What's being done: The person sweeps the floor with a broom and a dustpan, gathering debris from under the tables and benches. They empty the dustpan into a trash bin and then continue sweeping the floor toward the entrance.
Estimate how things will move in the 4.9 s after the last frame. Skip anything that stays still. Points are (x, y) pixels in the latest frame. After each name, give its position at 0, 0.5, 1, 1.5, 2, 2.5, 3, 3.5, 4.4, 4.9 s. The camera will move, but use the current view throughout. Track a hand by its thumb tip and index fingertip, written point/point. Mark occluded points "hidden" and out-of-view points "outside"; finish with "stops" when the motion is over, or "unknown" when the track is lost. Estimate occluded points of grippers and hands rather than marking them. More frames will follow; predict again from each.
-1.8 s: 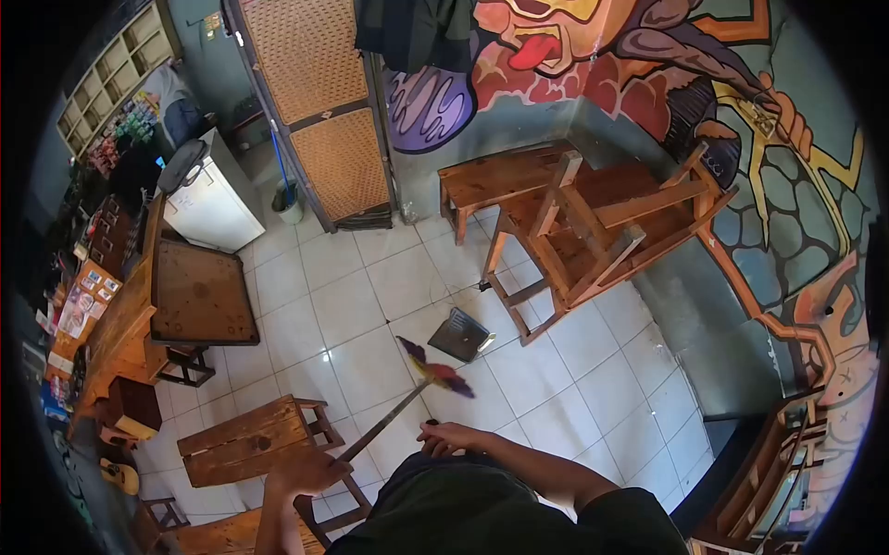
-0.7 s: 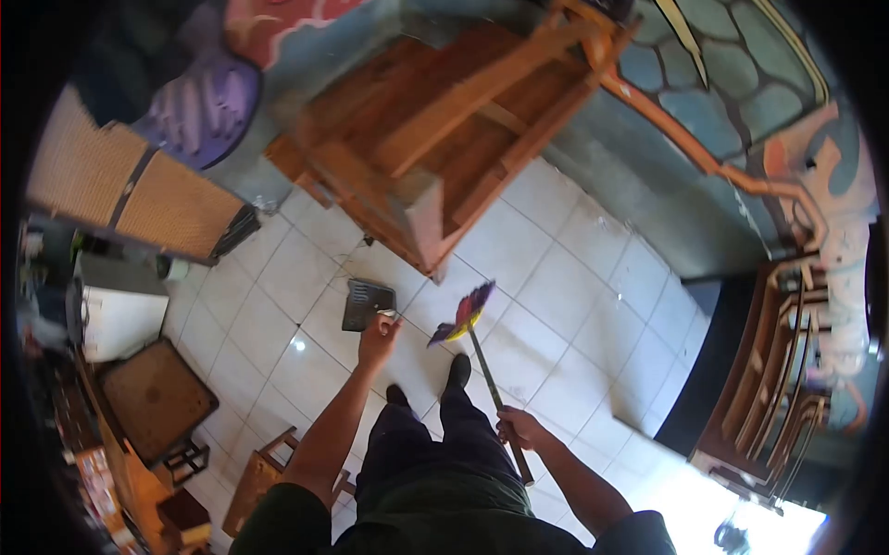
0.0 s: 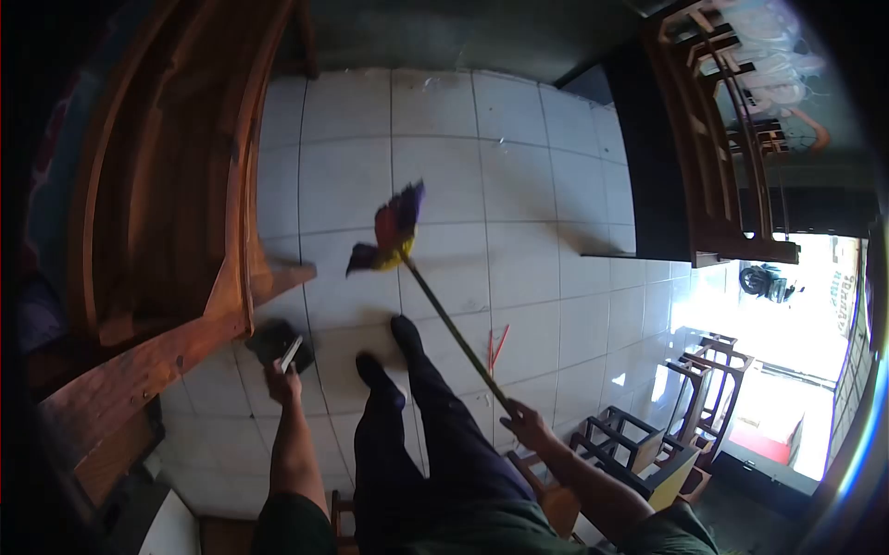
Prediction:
broom with purple and red bristles: (424, 284) (448, 343) (521, 303) (597, 284) (507, 189) (423, 66) (443, 115) (365, 136) (427, 159) (388, 77)
dark long-handled dustpan: (281, 347) (302, 356) (396, 374) (398, 303) (410, 274) (374, 231) (432, 229) (394, 257) (415, 273) (400, 237)
left hand: (291, 364)/(276, 362) (299, 394)/(288, 396) (349, 380)/(346, 376) (414, 364)/(390, 355) (399, 343)/(387, 347) (413, 291)/(396, 313) (456, 263)/(450, 283) (424, 287)/(427, 303) (446, 315)/(448, 333) (441, 280)/(438, 302)
right hand: (502, 419)/(510, 403) (502, 460)/(504, 453) (550, 438)/(552, 421) (636, 376)/(639, 373) (619, 262)/(619, 260) (530, 107)/(534, 112) (550, 143)/(552, 145) (492, 155)/(496, 153) (555, 148)/(561, 148) (479, 94)/(486, 104)

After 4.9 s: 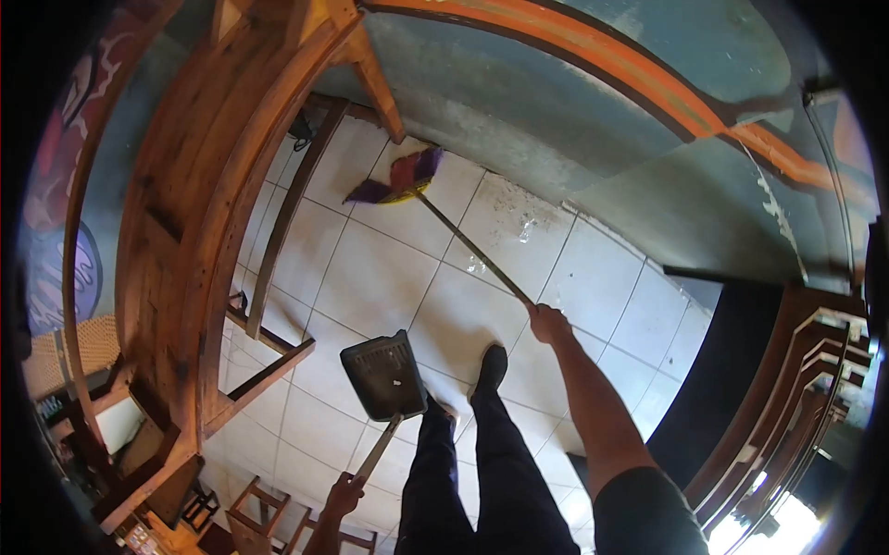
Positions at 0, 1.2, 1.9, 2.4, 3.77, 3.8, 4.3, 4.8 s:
broom with purple and red bristles: (444, 221) (585, 295) (563, 318) (557, 415) (661, 359) (663, 360) (644, 394) (676, 384)
dark long-handled dustpan: (385, 382) (407, 399) (418, 407) (462, 427) (473, 433) (475, 433) (482, 420) (472, 418)
left hand: (362, 479)/(356, 484) (362, 484)/(348, 486) (351, 476)/(333, 472) (392, 499)/(372, 493) (409, 502)/(390, 502) (411, 504)/(392, 503) (416, 499)/(397, 498) (411, 495)/(393, 493)
right hand: (533, 306)/(539, 315) (575, 404)/(561, 421) (544, 440)/(552, 423) (566, 512)/(567, 510) (607, 426)/(603, 426) (614, 415)/(602, 419) (600, 481)/(590, 485) (642, 423)/(631, 430)

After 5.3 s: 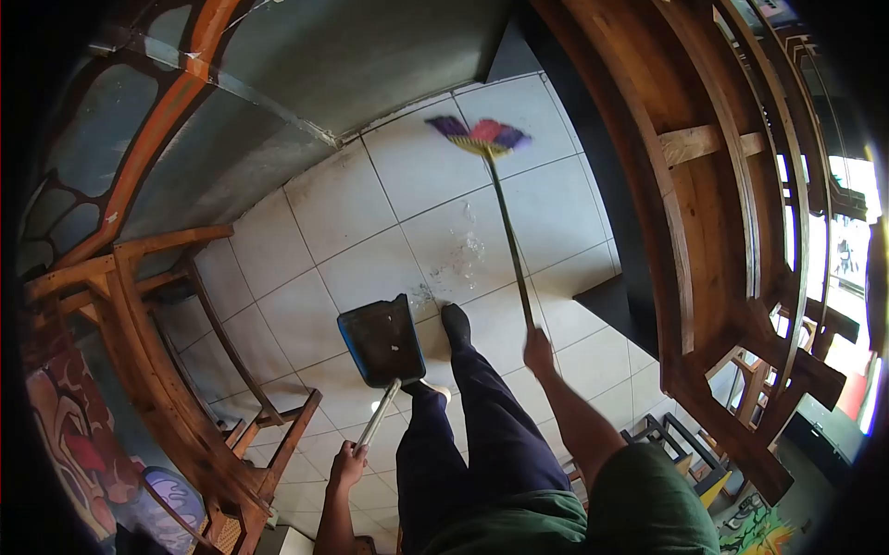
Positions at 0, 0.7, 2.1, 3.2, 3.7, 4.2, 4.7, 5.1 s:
broom with purple and red bristles: (501, 201) (483, 307) (413, 220) (436, 352) (449, 305) (525, 382) (458, 426) (489, 402)
dark long-handled dustpan: (383, 345) (378, 397) (408, 425) (456, 490) (453, 477) (484, 484) (523, 496) (541, 489)
left hand: (366, 447)/(358, 452) (376, 475)/(370, 478) (421, 507)/(418, 511) (486, 539)/(485, 538) (503, 525)/(506, 525) (526, 529)/(527, 529) (566, 524)/(567, 523) (583, 508)/(587, 507)
right hand: (529, 334)/(529, 329) (557, 418)/(559, 415) (479, 269)/(485, 265) (526, 382)/(516, 368) (546, 357)/(540, 343) (620, 417)/(618, 402) (558, 418)/(544, 411) (576, 396)/(568, 385)

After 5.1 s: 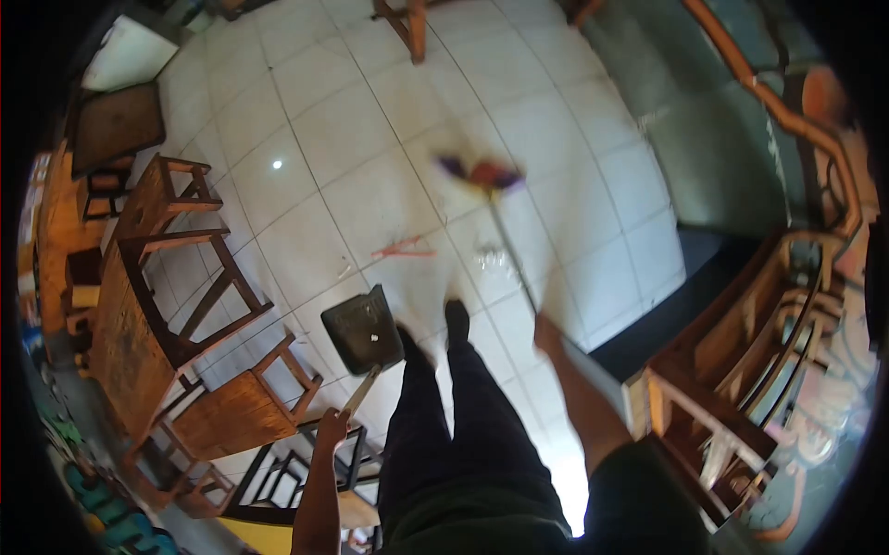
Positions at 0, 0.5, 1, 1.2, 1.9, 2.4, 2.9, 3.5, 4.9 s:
broom with purple and red bristles: (503, 232) (382, 221) (356, 307) (362, 333) (359, 331) (317, 329) (380, 287) (582, 236) (440, 318)
dark long-handled dustpan: (363, 333) (360, 347) (350, 412) (350, 429) (337, 439) (343, 432) (341, 407) (377, 367) (324, 388)
left hand: (346, 410)/(343, 418) (369, 425)/(364, 432) (374, 481)/(375, 484) (377, 486)/(376, 490) (368, 490)/(369, 493) (369, 493)/(370, 495) (361, 474)/(361, 478) (353, 453)/(347, 455) (317, 453)/(313, 457)
right hand: (536, 325)/(537, 314) (477, 314)/(476, 298) (454, 330)/(444, 316) (477, 373)/(468, 356) (468, 356)/(457, 345) (404, 349)/(397, 335) (483, 370)/(489, 364) (563, 301)/(569, 308) (502, 407)/(504, 400)

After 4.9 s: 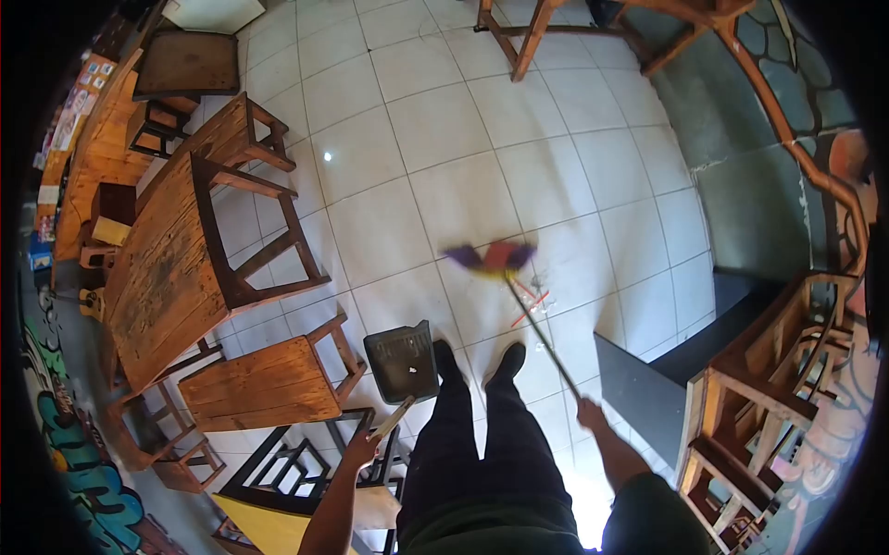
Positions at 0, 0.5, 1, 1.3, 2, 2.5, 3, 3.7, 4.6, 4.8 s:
broom with purple and red bristles: (526, 312) (436, 234) (504, 331) (502, 263) (537, 373) (511, 240) (517, 327) (551, 269) (465, 375) (505, 408)
dark long-handled dustpan: (401, 365) (403, 352) (376, 367) (391, 358) (419, 337) (457, 365) (452, 417) (466, 395) (459, 472) (460, 481)
left hand: (380, 436)/(371, 441) (381, 434)/(374, 434) (371, 438)/(363, 441) (373, 426)/(363, 426) (383, 405)/(370, 404) (422, 450)/(409, 447) (441, 490)/(427, 491) (451, 491)/(443, 491) (447, 529)/(439, 529) (445, 534)/(437, 533)
right hand: (576, 404)/(577, 398) (492, 336)/(496, 333) (572, 417)/(577, 417) (554, 382)/(561, 388) (550, 471)/(554, 473) (530, 335)/(534, 326) (581, 406)/(584, 404) (578, 340)/(580, 343) (515, 431)/(520, 428) (567, 466)/(564, 455)

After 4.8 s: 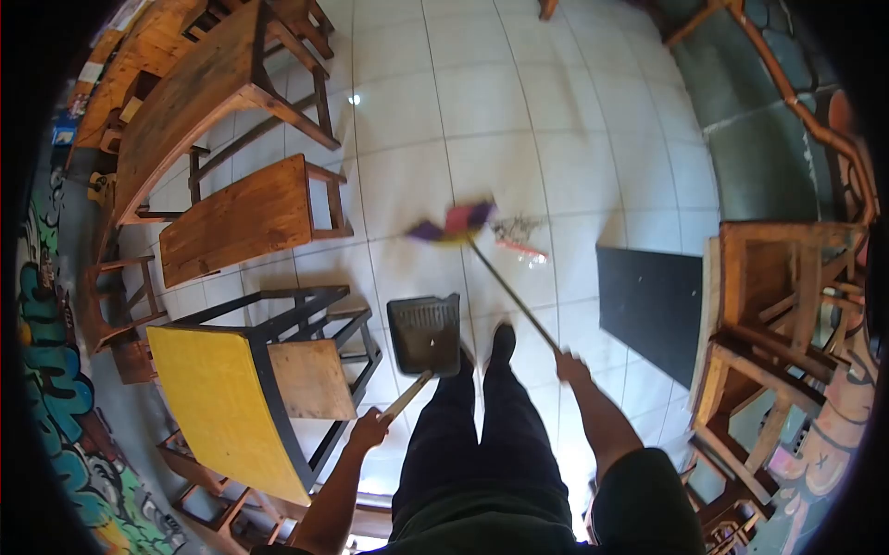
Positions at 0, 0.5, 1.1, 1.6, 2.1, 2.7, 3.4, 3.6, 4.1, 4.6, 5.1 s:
broom with purple and red bristles: (493, 272) (433, 253) (457, 303) (259, 295) (265, 275) (271, 266) (320, 272) (345, 276) (300, 293) (399, 303) (400, 282)
dark long-handled dustpan: (425, 339) (409, 337) (381, 357) (370, 355) (380, 370) (387, 370) (392, 373) (381, 369) (385, 394) (385, 408) (404, 384)
left hand: (391, 414)/(381, 416) (390, 420)/(380, 421) (383, 429)/(375, 433) (397, 433)/(396, 439) (423, 439)/(427, 443) (446, 450)/(443, 444) (446, 456)/(443, 449) (432, 450)/(433, 445) (418, 479)/(417, 476) (406, 477)/(406, 481) (412, 464)/(407, 467)
right hand: (560, 363)/(557, 350) (511, 344)/(517, 341) (574, 374)/(581, 383) (325, 296)/(335, 292) (319, 262)/(334, 259) (333, 260)/(348, 257) (405, 286)/(413, 278) (430, 289)/(445, 285) (364, 306)/(379, 307) (506, 333)/(521, 333) (498, 323)/(509, 316)

